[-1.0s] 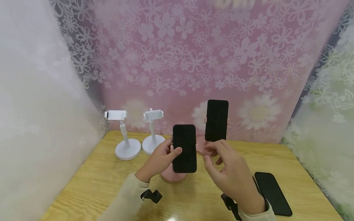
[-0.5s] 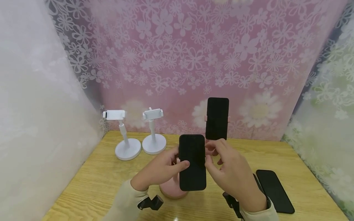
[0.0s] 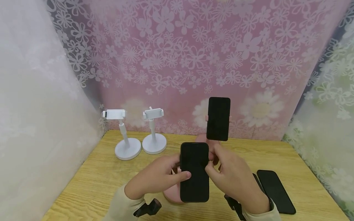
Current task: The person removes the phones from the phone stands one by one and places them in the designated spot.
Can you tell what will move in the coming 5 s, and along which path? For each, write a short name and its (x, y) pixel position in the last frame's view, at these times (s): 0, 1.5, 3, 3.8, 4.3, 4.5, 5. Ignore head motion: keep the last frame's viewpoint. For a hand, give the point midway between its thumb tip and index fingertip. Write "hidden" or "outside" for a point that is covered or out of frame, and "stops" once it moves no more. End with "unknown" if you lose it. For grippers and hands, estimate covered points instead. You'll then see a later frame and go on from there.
left hand: (195, 169) (182, 168) (182, 168) (183, 167) (181, 169) stops
right hand: (213, 160) (209, 167) (186, 148) (180, 148) stops

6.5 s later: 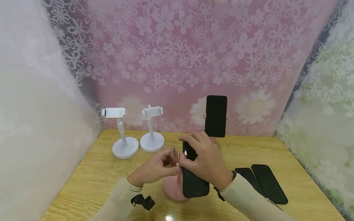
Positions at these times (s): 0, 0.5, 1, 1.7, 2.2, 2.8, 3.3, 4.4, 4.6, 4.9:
black smartphone: (195, 169) (195, 170) (195, 170) (197, 170) (197, 169) (198, 169) (198, 170) (197, 176) (198, 178) (198, 180)
left hand: (181, 166) (182, 167) (185, 170) stops
right hand: (184, 146) (185, 145) (187, 144) (188, 143) (189, 144) (189, 144) (190, 144) (189, 151) (189, 153) (188, 157)

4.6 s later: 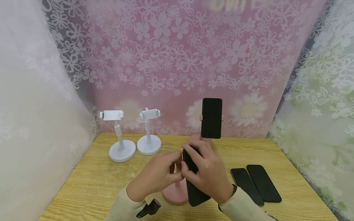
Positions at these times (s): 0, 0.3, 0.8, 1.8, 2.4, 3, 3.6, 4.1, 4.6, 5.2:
black smartphone: (196, 176) (196, 178) (200, 182) (270, 194) (295, 195) (284, 187) (282, 186) (282, 185) (280, 186) (285, 185)
right hand: (187, 152) (186, 156) (193, 169) (261, 174) (282, 172) (272, 170) (266, 170) (273, 168) (269, 158) (217, 162)

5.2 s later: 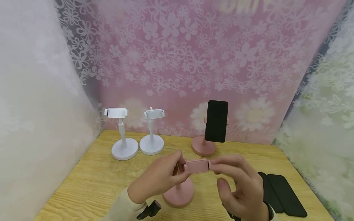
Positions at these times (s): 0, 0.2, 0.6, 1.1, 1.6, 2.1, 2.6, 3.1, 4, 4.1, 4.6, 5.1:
pink phone stand: (179, 184) (180, 183) (180, 184) (181, 183) (184, 157) (184, 137) (180, 140) stops
left hand: (190, 171) (190, 170) (191, 170) (197, 163) (195, 130) (193, 119) (191, 121) (186, 125) (175, 139) (176, 141) (177, 144) (172, 140)
right hand: (220, 166) (221, 170) (239, 158) (254, 161) (263, 162) (261, 163) (252, 159) (242, 155) (230, 150) (229, 151) (227, 150) (221, 145)

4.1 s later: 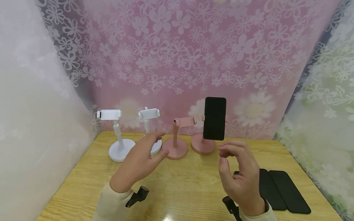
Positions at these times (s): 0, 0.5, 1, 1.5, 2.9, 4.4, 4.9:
large black smartphone: (215, 118) (215, 118) (215, 118) (215, 118) (215, 119) (196, 166) (181, 167)
pink phone stand: (204, 135) (204, 135) (204, 135) (204, 135) (203, 136) (184, 182) (170, 182)
left hand: (171, 142) (172, 145) (167, 141) (169, 144) (165, 157) (166, 160) (167, 160)
right hand: (225, 152) (223, 152) (218, 146) (234, 117) (226, 121) (211, 160) (195, 160)

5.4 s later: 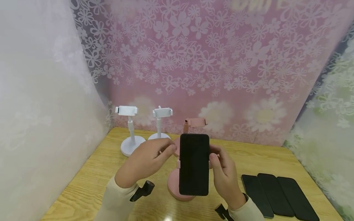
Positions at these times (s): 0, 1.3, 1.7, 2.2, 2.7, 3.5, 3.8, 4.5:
left hand: (179, 151) (182, 160) (182, 161) (184, 161) (185, 162) (183, 164) (184, 159) (182, 163)
right hand: (212, 149) (205, 161) (205, 160) (207, 160) (207, 164) (205, 160) stops

